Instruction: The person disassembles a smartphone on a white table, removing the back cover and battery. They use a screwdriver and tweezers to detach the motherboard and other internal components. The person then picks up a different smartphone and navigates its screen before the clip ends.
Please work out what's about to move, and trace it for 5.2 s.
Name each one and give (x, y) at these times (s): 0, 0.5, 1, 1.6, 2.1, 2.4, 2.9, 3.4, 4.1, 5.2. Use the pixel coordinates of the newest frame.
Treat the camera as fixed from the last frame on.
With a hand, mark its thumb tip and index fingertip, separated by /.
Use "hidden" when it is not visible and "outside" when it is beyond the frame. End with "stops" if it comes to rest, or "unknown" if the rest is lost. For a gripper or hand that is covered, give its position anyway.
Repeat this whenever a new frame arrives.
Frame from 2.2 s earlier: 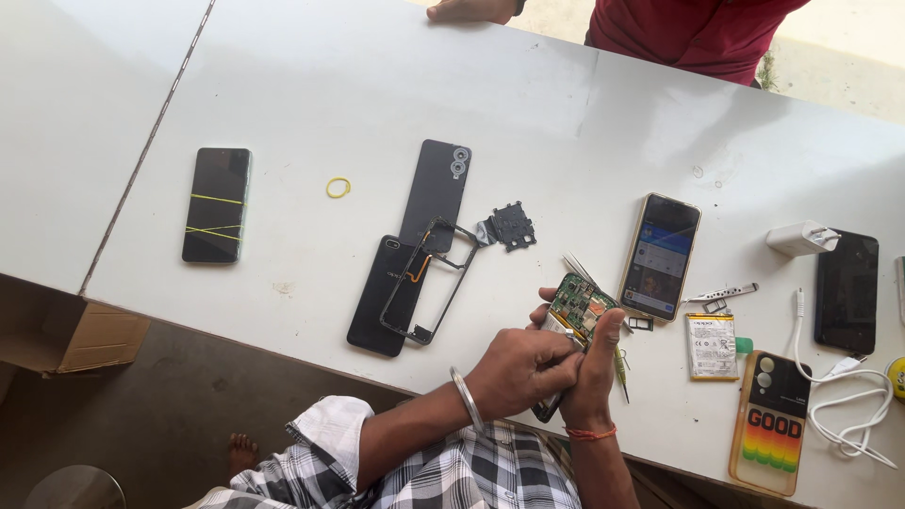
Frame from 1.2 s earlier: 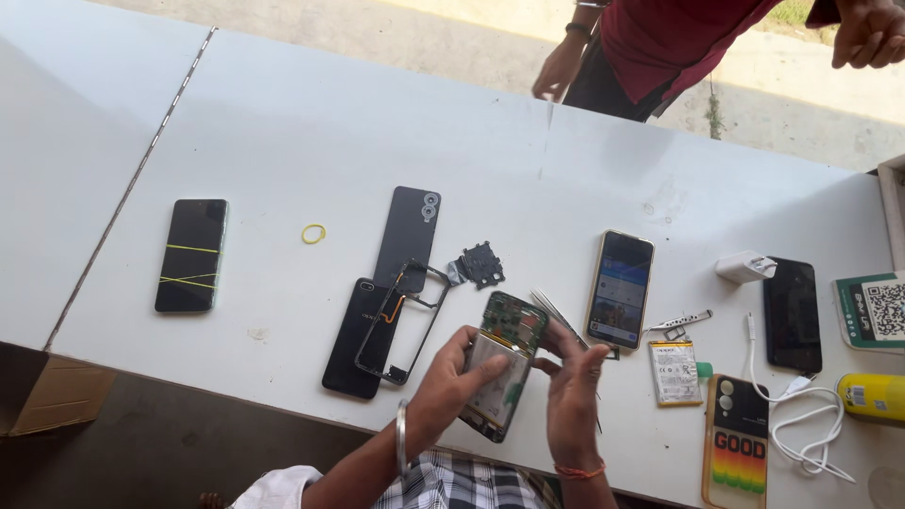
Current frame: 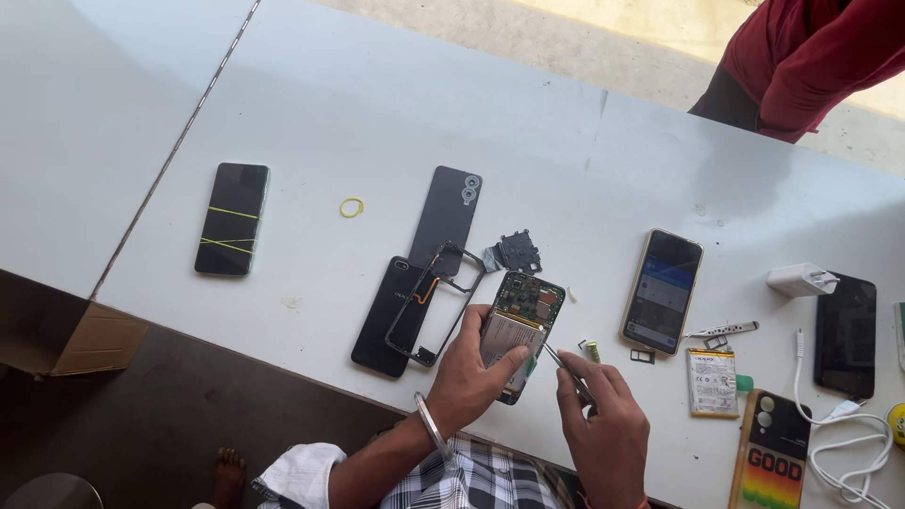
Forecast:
opened smartphone with exposed circuit board: (518, 336) (520, 333) (527, 346) (535, 346) (538, 352) (536, 350) (535, 345) (538, 352) (529, 352) (511, 413)
silver phone battery with green pull tab: (511, 349) (512, 346) (514, 358) (524, 357) (525, 361) (524, 361) (521, 358) (526, 361) (517, 363) (505, 429)
left hand: (525, 351)/(499, 315) (515, 354)/(502, 318) (510, 365)/(507, 325) (523, 371)/(515, 327) (521, 375)/(517, 332) (521, 374)/(515, 330) (522, 366)/(514, 326) (522, 374)/(524, 333) (519, 369)/(514, 331) (532, 333)/(563, 380)
right hand: (562, 378)/(565, 356) (567, 372)/(569, 344) (565, 384)/(562, 360) (563, 377)/(571, 370) (558, 378)/(570, 373) (555, 377)/(568, 374) (571, 381)/(566, 368) (561, 384)/(571, 380) (553, 379)/(565, 366) (524, 422)/(552, 401)

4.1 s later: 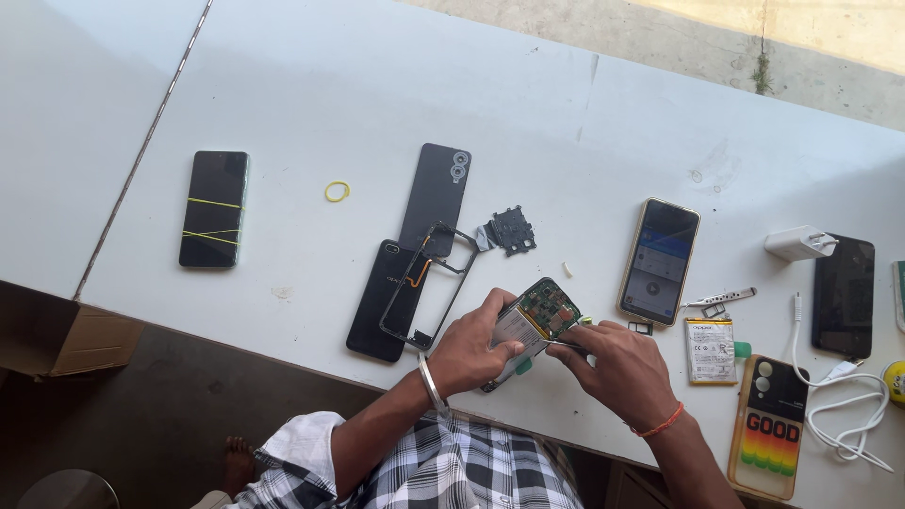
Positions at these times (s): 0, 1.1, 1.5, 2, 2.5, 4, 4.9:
opened smartphone with exposed circuit board: (526, 329) (511, 391) (513, 383) (515, 369) (515, 382) (516, 386) (524, 381)
metal tweezers: (564, 344) (577, 349) (582, 352) (603, 337) stops
silver phone battery with green pull tab: (515, 341) (505, 406) (507, 399) (512, 386) (512, 402) (506, 402) (514, 401)
left hand: (517, 347)/(511, 309) (528, 310)/(561, 355) (523, 303)/(564, 345) (512, 282)/(563, 318) (517, 298)/(563, 339) (533, 317)/(571, 359) (521, 319)/(576, 344)
right hand: (552, 354)/(563, 341) (524, 398)/(551, 377) (567, 376)/(592, 363) (534, 367)/(546, 335) (544, 373)/(552, 355) (547, 381)/(551, 373) (551, 387)/(564, 376)

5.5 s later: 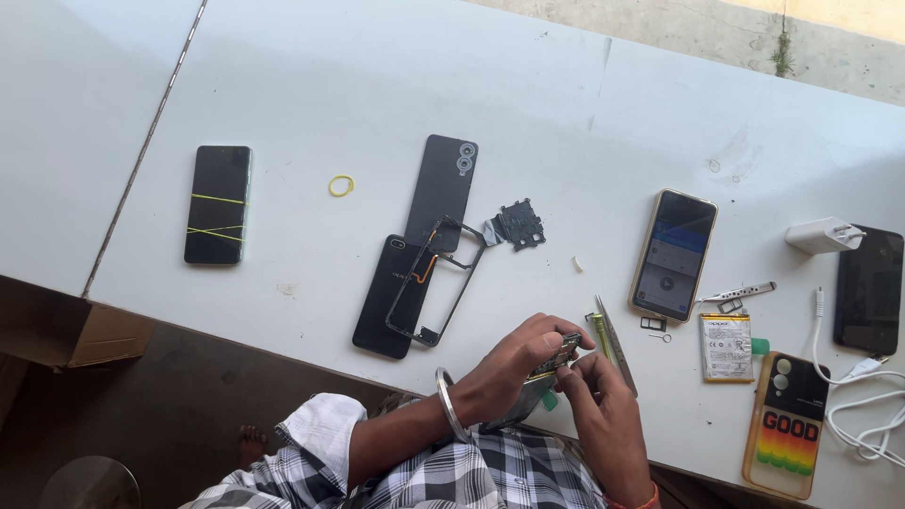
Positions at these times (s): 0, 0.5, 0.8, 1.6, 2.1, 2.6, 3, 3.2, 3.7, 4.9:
opened smartphone with exposed circuit board: (542, 373) (542, 370) (553, 360) (554, 328) (555, 335) (557, 346) (559, 344) (558, 342) (561, 321) (561, 335)
silver phone battery with green pull tab: (529, 397) (539, 388) (550, 377) hidden hidden (553, 360) (555, 366) (556, 362) (564, 328) (553, 340)
left hand: (548, 337)/(579, 343) (536, 285)/(593, 322) (544, 263)/(612, 300) (509, 264)/(571, 269) (499, 279)/(548, 290) (552, 345)/(551, 303) (565, 345)/(576, 322) (563, 332)/(562, 317) (583, 359)/(563, 360) (576, 374)/(555, 388)
right hand: (564, 366)/(561, 381) (591, 362)/(590, 385) (618, 353)/(529, 347) (504, 375)/(591, 307) (513, 387)/(595, 318) (565, 401)/(539, 356) (569, 403)/(536, 354) (573, 401)/(541, 354) (578, 387)/(552, 355) (617, 322)/(530, 316)

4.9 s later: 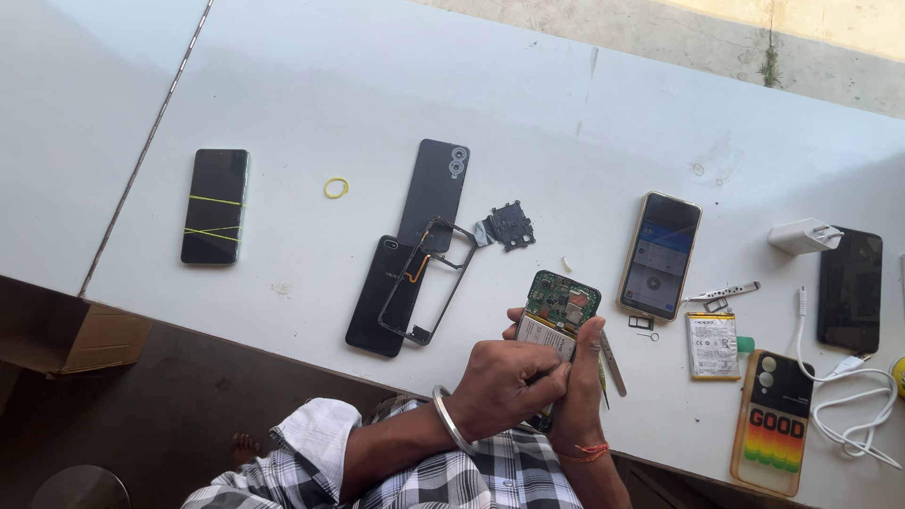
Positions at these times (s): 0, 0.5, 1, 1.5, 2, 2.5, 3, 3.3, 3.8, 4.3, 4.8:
opened smartphone with exposed circuit board: (552, 334) (551, 338) (555, 337) (549, 344) (555, 341) (554, 339) (541, 342) (531, 345) (530, 350) (537, 346) (545, 350)
silver phone battery with green pull tab: (543, 339) (544, 343) (547, 343) (545, 347) (549, 345) (550, 337) (538, 344) (529, 347) (529, 354) (533, 351) (540, 356)
left hand: (566, 372)/(545, 386) (565, 376)/(545, 390) (568, 374)/(547, 389) (564, 372)/(538, 389) (564, 374)/(545, 388) (573, 361)/(541, 377) (560, 361)/(543, 387) (548, 367)/(533, 391) (547, 372)/(517, 399) (545, 365)/(530, 389) (555, 372)/(534, 390)
right hand: (605, 320)/(521, 316) (602, 325)/(533, 313) (606, 324)/(542, 310) (597, 326)/(537, 315) (602, 327)/(541, 316) (605, 318)/(535, 311) (579, 314)/(519, 316) (567, 320)/(510, 320) (567, 324)/(513, 324) (574, 324)/(514, 325) (598, 336)/(529, 322)

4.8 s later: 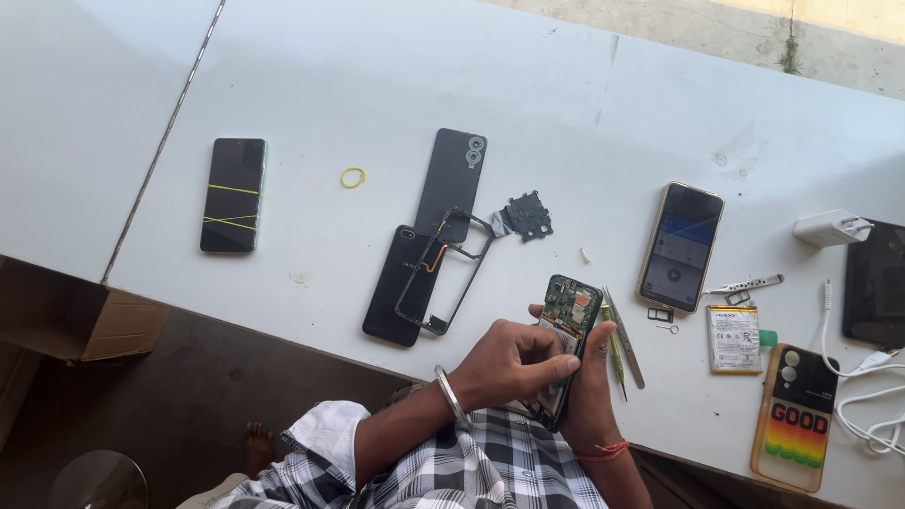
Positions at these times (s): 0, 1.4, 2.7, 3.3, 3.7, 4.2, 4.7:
opened smartphone with exposed circuit board: (561, 342) (545, 320) (531, 315) (534, 329) (514, 395) stops
silver phone battery with green pull tab: (556, 348) (521, 387) (526, 333) (525, 346) (507, 417) (507, 416) (518, 416)
left hand: (572, 364)/(550, 381) (558, 345)/(532, 362) (511, 246)/(575, 272) (536, 261)/(583, 300) (519, 313)/(567, 367) (512, 306)/(568, 360) (489, 288)/(543, 352)
right hand: (616, 329)/(544, 314) (581, 302)/(525, 301) (544, 331)/(575, 331) (552, 338)/(556, 359) (543, 421)/(545, 432) (543, 413)/(533, 440) (546, 396)/(552, 427)

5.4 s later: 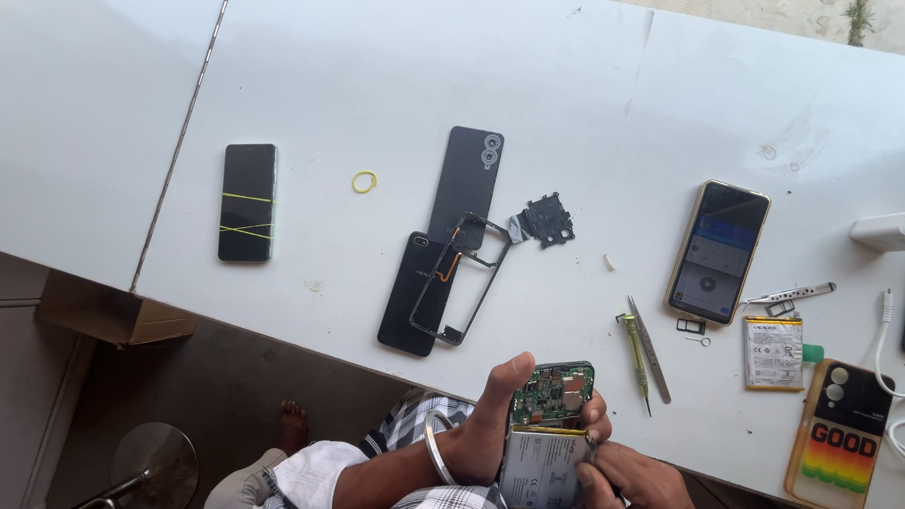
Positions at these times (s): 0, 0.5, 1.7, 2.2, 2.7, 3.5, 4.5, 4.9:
opened smartphone with exposed circuit board: (546, 444) (540, 422) (577, 328) (568, 304) (571, 310) (576, 307) (569, 295) (581, 321)
silver phone battery with green pull tab: (542, 469) (538, 450) (576, 349) (566, 320) (570, 325) (576, 319) (576, 324) (559, 344)
left hand: (517, 348)/(580, 422) (506, 328)/(557, 385) (549, 271)/(605, 281) (555, 246)/(598, 260) (557, 251)/(601, 277) (570, 251)/(606, 278) (560, 239)/(601, 260) (575, 235)/(636, 270)
right hand: (585, 463)/(583, 460) (579, 441)/(584, 459) (576, 342)/(609, 303) (551, 331)/(598, 285) (545, 326)/(602, 298) (544, 335)/(610, 294) (557, 318)/(605, 293) (540, 375)/(582, 331)

